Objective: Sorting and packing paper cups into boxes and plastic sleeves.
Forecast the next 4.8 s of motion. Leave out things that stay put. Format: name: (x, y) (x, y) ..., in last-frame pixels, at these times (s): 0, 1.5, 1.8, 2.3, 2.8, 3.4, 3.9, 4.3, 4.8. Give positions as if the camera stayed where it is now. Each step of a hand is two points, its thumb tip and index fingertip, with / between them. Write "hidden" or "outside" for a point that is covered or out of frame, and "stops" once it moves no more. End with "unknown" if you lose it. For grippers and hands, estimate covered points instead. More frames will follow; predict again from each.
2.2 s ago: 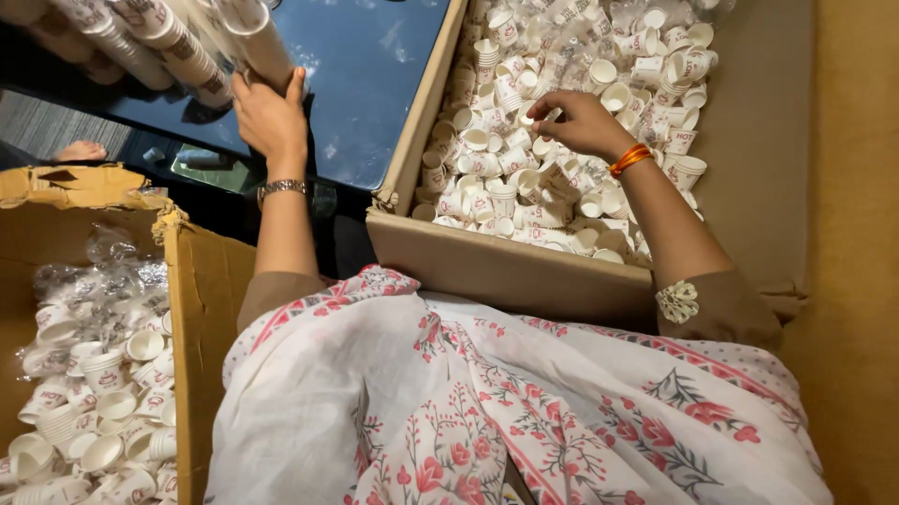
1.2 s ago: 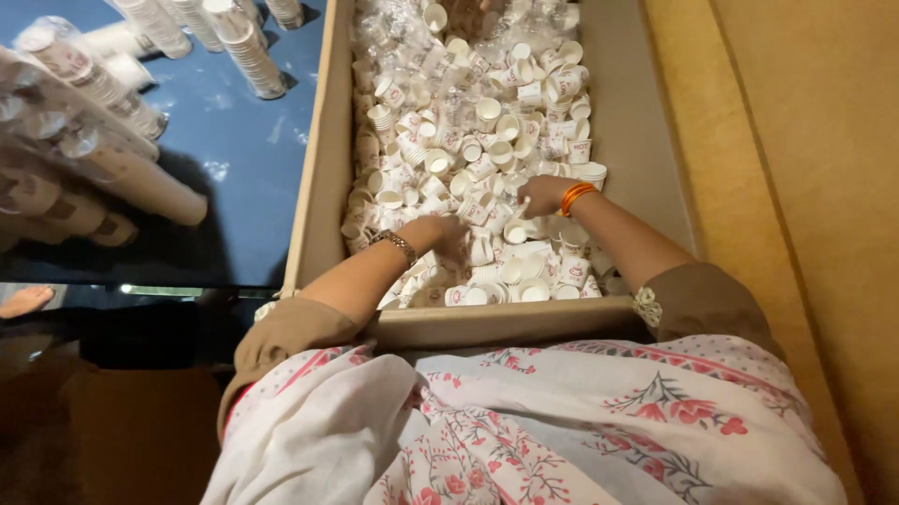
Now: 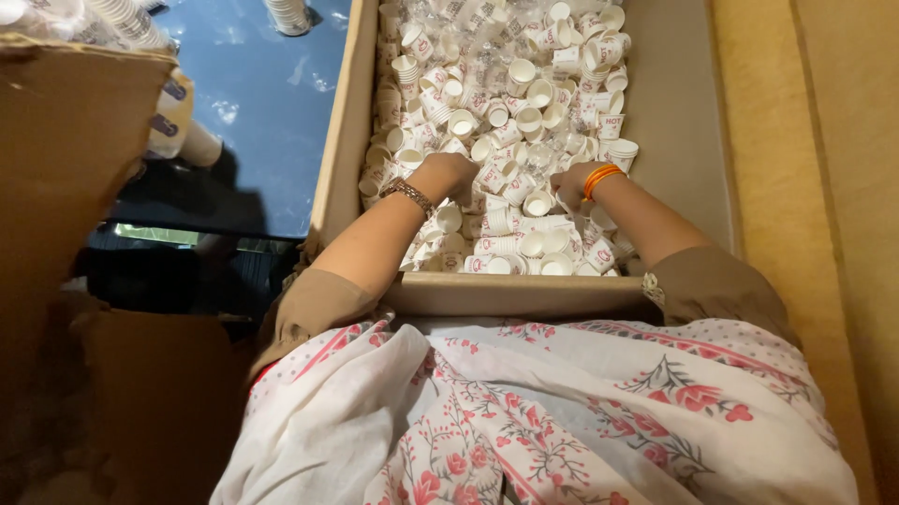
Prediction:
white paper cup with red print: hidden hidden (485, 240) (489, 240) (532, 145) (523, 136) (525, 150) hidden hidden
left hand: (459, 200)/(462, 183) (494, 174)/(508, 132) (493, 176)/(508, 133) (494, 176)/(504, 134) (482, 164)/(495, 129) (507, 165)/(514, 96) (516, 178)/(543, 117) (498, 169)/(511, 129) (512, 168)/(512, 124)
right hand: (580, 210)/(556, 193) (535, 239)/(520, 217) (495, 258)/(470, 232) (501, 251)/(494, 230) (537, 153)/(529, 132) (523, 145)/(524, 120) (527, 169)/(509, 97) (562, 198)/(548, 158) (568, 220)/(546, 193)

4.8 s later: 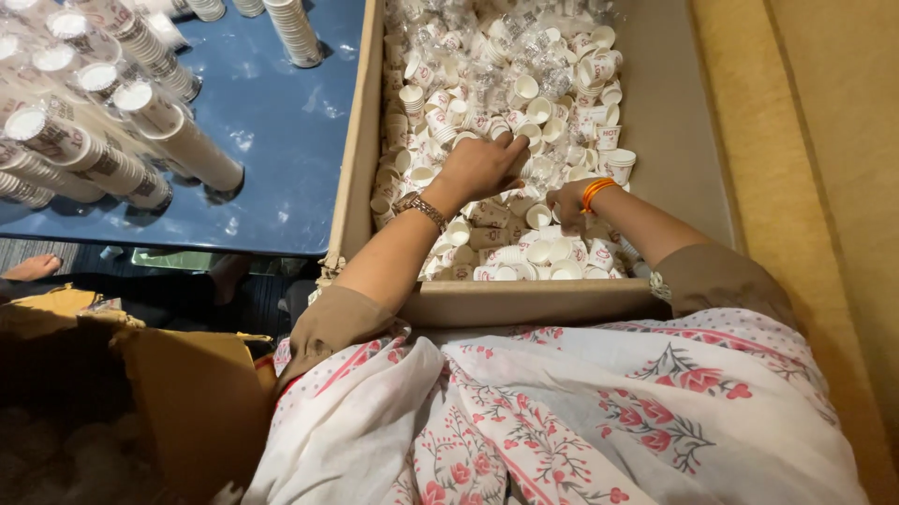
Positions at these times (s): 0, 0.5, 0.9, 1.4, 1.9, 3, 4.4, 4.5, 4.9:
stack of nested white paper cups: hidden (523, 164) (519, 166) (518, 171) (507, 162) (492, 141) (507, 141) (510, 140) (520, 142)
small bunch of nested paper cups: hidden hidden hidden (544, 210) (536, 136) (541, 78) (534, 125) (539, 116) (536, 126)
left hand: (522, 186)/(520, 143) (524, 185)/(536, 151) (518, 186)/(524, 156) (514, 187)/(520, 154) (510, 185)/(507, 136) (504, 158)/(494, 106) (506, 165)/(511, 102) (506, 167)/(512, 102) (507, 172)/(519, 111)
right hand: (575, 234)/(551, 209) (564, 246)/(557, 230) (561, 244)/(580, 233) (550, 204)/(564, 209) (560, 133)/(546, 127) (546, 106)/(552, 90) (524, 136)/(522, 124) (535, 121)/(536, 110) (533, 94)/(531, 98)

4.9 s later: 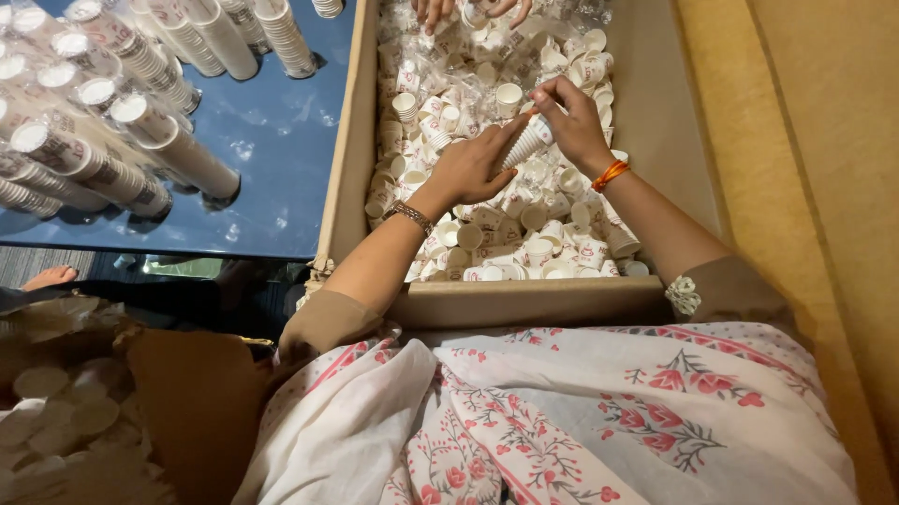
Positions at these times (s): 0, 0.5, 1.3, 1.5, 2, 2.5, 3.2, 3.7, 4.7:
stack of nested white paper cups: (525, 143) (511, 144) (516, 157) (523, 158) (522, 159) (511, 159) (516, 163) (504, 150) (495, 127)
white paper cup with red print: hidden hidden hidden hidden hidden hidden (550, 121) (513, 113) hidden
left hand: (512, 173)/(523, 111) (502, 176)/(517, 128) (504, 182)/(532, 131) (510, 183)/(539, 130) (511, 186)/(544, 133) (504, 187)/(536, 133) (501, 192)/(533, 139) (494, 178)/(501, 127) (453, 92)/(478, 79)
right hand: (537, 94)/(536, 99) (521, 114)/(510, 103) (569, 204)/(572, 187) (564, 229)/(557, 207) (581, 224)/(572, 211) (598, 200)/(594, 198) (543, 136)/(535, 115) (514, 114)/(523, 114) (522, 94)/(516, 114)

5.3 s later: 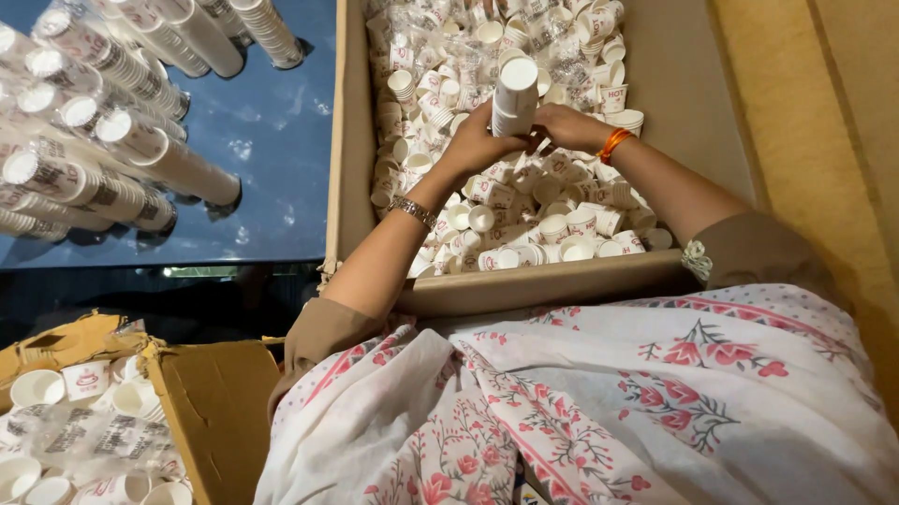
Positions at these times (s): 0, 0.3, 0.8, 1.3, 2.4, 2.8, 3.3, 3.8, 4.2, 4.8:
stack of nested white paper cups: (514, 101) (504, 80) (512, 79) (427, 82) (247, 193) (204, 210) stops
clear plastic sleeve: hidden hidden hidden hidden (266, 175) (296, 177) (342, 210) (333, 214) (334, 219) (297, 222)
left hand: (526, 145)/(519, 105) (529, 129)/(513, 93) (533, 126)/(513, 88) (467, 110)/(435, 88) (294, 203)/(226, 165) (296, 220)/(280, 200) (340, 238)/(330, 226) (334, 242)/(323, 229) (339, 245)/(328, 234) (301, 245)/(290, 248)
right hand: (525, 115)/(512, 137) (585, 170)/(571, 158) (580, 153)/(574, 145) (576, 117)/(572, 88) (305, 180)/(299, 179) (326, 174)/(313, 173) (373, 132)/(360, 105) (366, 209)/(358, 204) (370, 203)/(360, 201) (435, 183)/(430, 173)

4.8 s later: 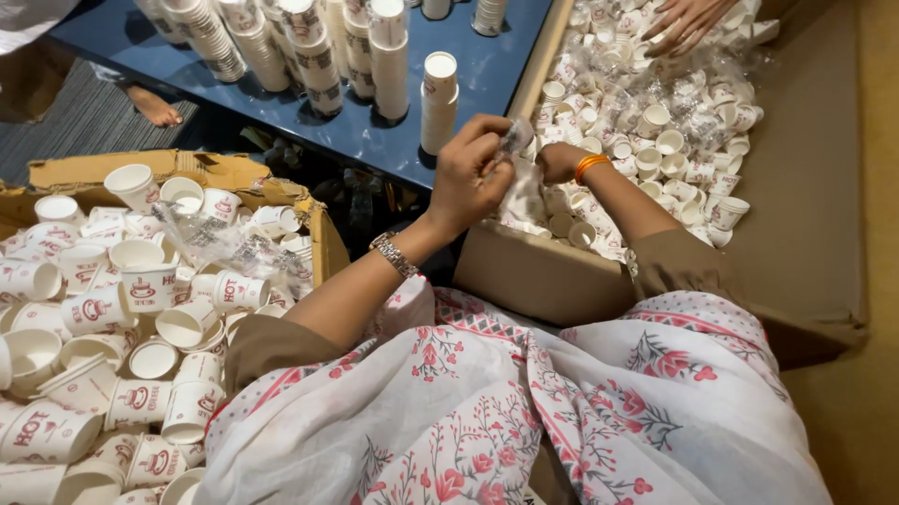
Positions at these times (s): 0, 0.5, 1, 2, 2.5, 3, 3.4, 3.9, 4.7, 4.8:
stack of nested white paper cups: (438, 102) (438, 102) (451, 129) (470, 100) stops
clear plastic sleeve: (514, 137) (459, 132) (432, 120) (455, 166) (499, 88) (496, 88) (511, 152) (521, 136) (518, 107) (515, 108)
white paper cup printed HOT: hidden (562, 68) (442, 77) hidden hidden hidden hidden hidden hidden hidden
left hand: (505, 158)/(494, 157) (490, 135)/(461, 103) (452, 120)/(419, 76) (443, 91)/(435, 107) (476, 126)/(452, 116) (449, 109)/(451, 106) (472, 120)/(476, 109) (470, 111)/(480, 103) (432, 95)/(459, 97) (445, 99)/(465, 111)
right hand: (549, 183)/(546, 173) (536, 75)/(572, 41) (431, 94)/(435, 64) (472, 112)/(478, 110) (530, 39)/(531, 55) (590, 44)/(587, 61) (476, 110)/(451, 123) (468, 142)/(452, 142) (472, 111)/(458, 115) (470, 109)/(458, 117)

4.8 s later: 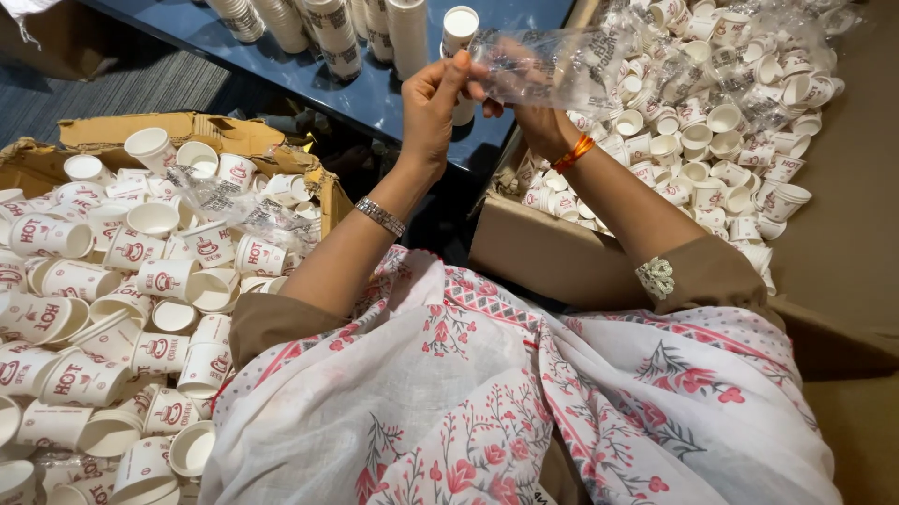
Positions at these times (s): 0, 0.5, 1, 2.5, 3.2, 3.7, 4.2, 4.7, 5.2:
stack of nested white paper cups: (459, 63) (459, 63) (459, 63) (459, 63) (459, 63) (459, 63) (459, 63) (444, 98) (448, 99)
clear plastic sleeve: (541, 69) (529, 91) outside (445, 41) (447, 49) (452, 54) (454, 56) (455, 64) (457, 69)
left hand: (458, 57)/(482, 72) (472, 62)/(461, 75) (426, 1)/outside (420, 47)/(425, 42) (428, 56)/(428, 52) (428, 61)/(430, 54) (430, 67)/(429, 62) (431, 73)/(430, 68) (435, 81)/(433, 73)
right hand: (492, 69)/(479, 78) (488, 62)/(486, 60) (466, 11)/outside (476, 51)/(474, 45) (474, 59)/(473, 52) (476, 65)/(474, 56) (478, 69)/(478, 61) (472, 77)/(475, 44) (473, 91)/(471, 62)

